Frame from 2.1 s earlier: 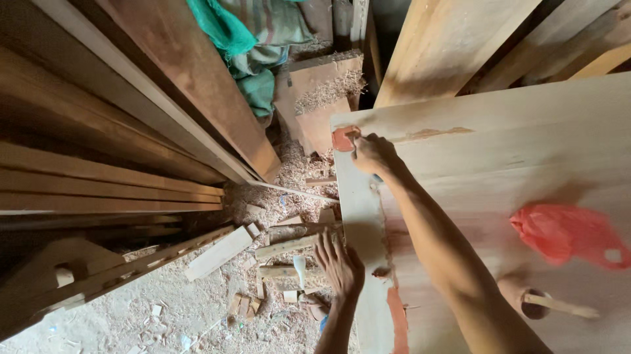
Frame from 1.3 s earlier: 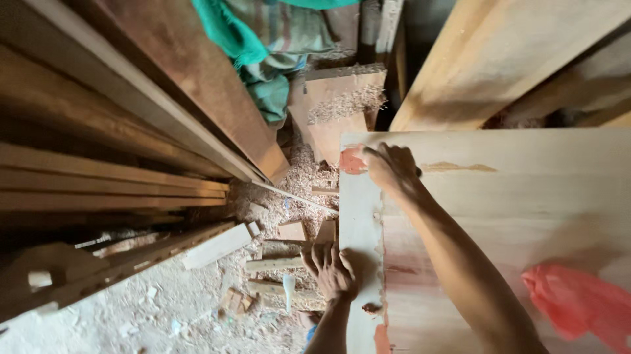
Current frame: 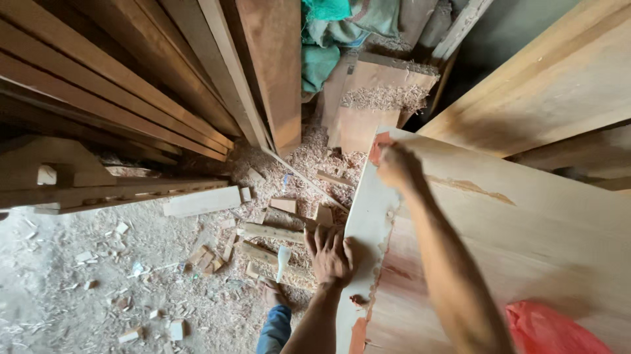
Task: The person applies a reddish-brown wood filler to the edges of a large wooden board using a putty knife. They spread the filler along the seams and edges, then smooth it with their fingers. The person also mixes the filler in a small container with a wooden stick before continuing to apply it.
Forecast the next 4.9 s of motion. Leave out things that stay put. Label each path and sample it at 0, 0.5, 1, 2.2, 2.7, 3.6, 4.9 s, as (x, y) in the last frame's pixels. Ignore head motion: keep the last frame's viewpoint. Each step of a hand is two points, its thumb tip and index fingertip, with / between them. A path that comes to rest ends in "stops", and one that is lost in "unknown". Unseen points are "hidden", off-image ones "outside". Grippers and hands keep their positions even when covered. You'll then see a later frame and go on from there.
putty knife with dark handle: (389, 160) (383, 188) (382, 161) (415, 156) (425, 148) (430, 166) (423, 153)
right hand: (386, 160)/(383, 151) (381, 181)/(382, 175) (376, 159)/(379, 157) (389, 154)/(391, 158) (398, 149)/(398, 149) (415, 163)/(413, 149) (408, 157)/(406, 163)

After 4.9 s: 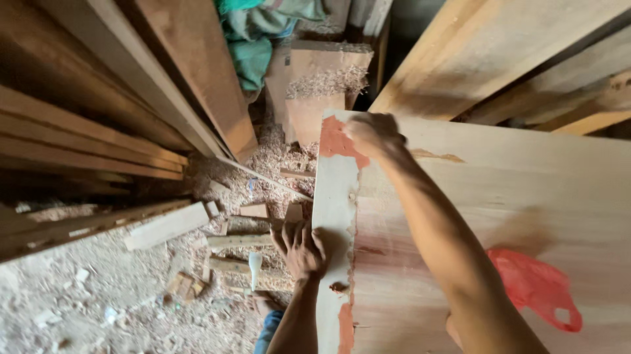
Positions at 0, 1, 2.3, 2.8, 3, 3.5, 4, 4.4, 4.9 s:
putty knife with dark handle: (371, 130) (375, 154) (367, 208) (375, 246) (373, 214) (363, 206) (362, 283) (399, 282) (357, 291)
right hand: (357, 137)/(357, 142) (365, 175)/(362, 162) (357, 203)/(358, 192) (358, 248)/(357, 238) (369, 212)/(363, 199) (355, 203)/(354, 189) (364, 290)/(356, 265) (386, 278)/(371, 261) (346, 287)/(356, 260)

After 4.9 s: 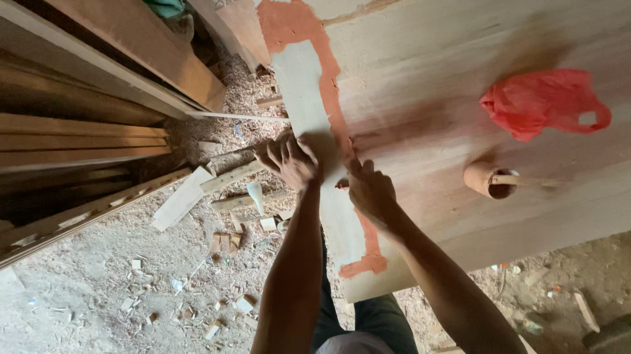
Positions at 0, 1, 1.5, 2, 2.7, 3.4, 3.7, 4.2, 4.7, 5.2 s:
putty knife with dark handle: (362, 180) (385, 185) (384, 187) (365, 204) (399, 248) (402, 222) (435, 220) (371, 176) (388, 165) (420, 140)
left hand: (298, 138)/(290, 131) (297, 139)/(290, 133) (300, 141)/(293, 139) (299, 138)/(290, 135) (317, 165)/(299, 140) (333, 194)/(308, 151) (335, 194)/(310, 153) (322, 195)/(309, 155) (333, 215)/(313, 162) (333, 209)/(313, 156)
right hand: (350, 181)/(351, 151) (373, 185)/(365, 167) (380, 192)/(375, 172) (359, 201)/(359, 180) (386, 247)/(381, 221) (387, 227)/(373, 210) (418, 218)/(407, 209) (374, 157)/(368, 148) (367, 164)/(367, 150) (391, 134)/(390, 134)

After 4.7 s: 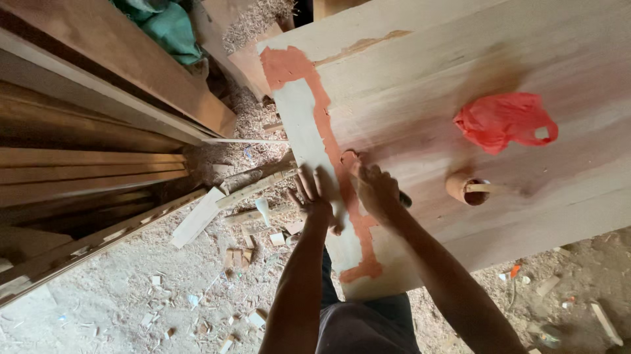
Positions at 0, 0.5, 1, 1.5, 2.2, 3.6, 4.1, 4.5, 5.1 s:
putty knife with dark handle: (377, 179) (401, 156) (420, 157) (386, 197) (545, 88) (330, 83) (339, 48) (361, 40) (432, 25)
left hand: (332, 225)/(313, 178) (332, 220)/(312, 173) (331, 217)/(312, 169) (340, 213)/(310, 170) (426, 59)/(424, 33) (312, 131)/(298, 115) (311, 129)/(294, 116) stops
right hand: (358, 178)/(358, 166) (376, 152)/(376, 152) (395, 154)/(393, 147) (380, 189)/(373, 166) (546, 99)/(537, 75) (323, 93)/(323, 63) (327, 55)/(314, 62) (344, 51)/(330, 52) (411, 35)/(396, 32)

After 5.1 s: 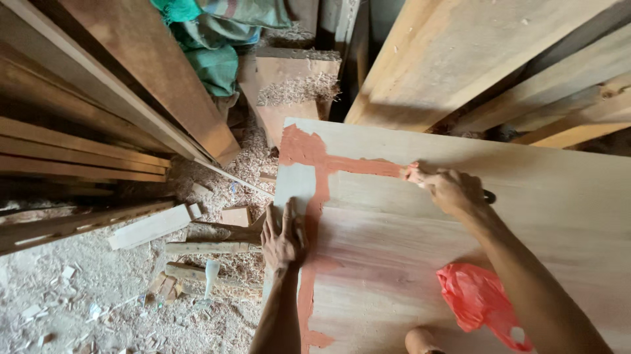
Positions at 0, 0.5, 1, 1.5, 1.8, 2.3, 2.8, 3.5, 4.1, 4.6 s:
putty knife with dark handle: (450, 184) (379, 201) (376, 168) (454, 186) (449, 188) (407, 167) (488, 185) (433, 217) (535, 197) (480, 211)
left hand: (298, 220)/(287, 198) (298, 225)/(286, 200) (299, 221)/(286, 199) (300, 221)/(289, 199) (327, 222)/(323, 204) (389, 232)/(385, 208) stops
right hand: (428, 183)/(416, 172) (373, 199)/(379, 179) (371, 168)/(354, 167) (426, 185)/(421, 180) (424, 184)/(417, 182) (381, 169)/(379, 167) (461, 186)/(450, 177) (423, 213)/(430, 193) (505, 190)/(493, 193) (482, 198)/(493, 179)

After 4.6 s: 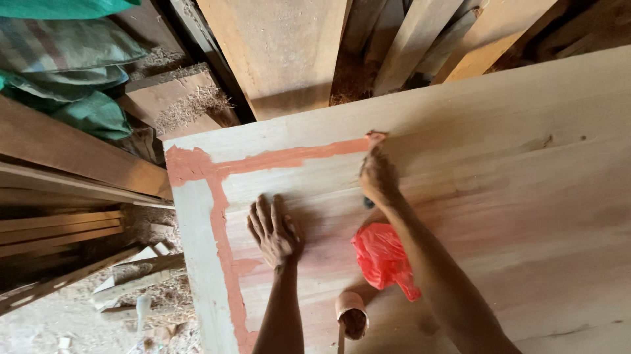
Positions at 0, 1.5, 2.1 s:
putty knife with dark handle: (373, 169) (397, 166) (397, 132)
right hand: (370, 157)/(375, 135) (390, 159)/(396, 141) (368, 138)/(369, 141)

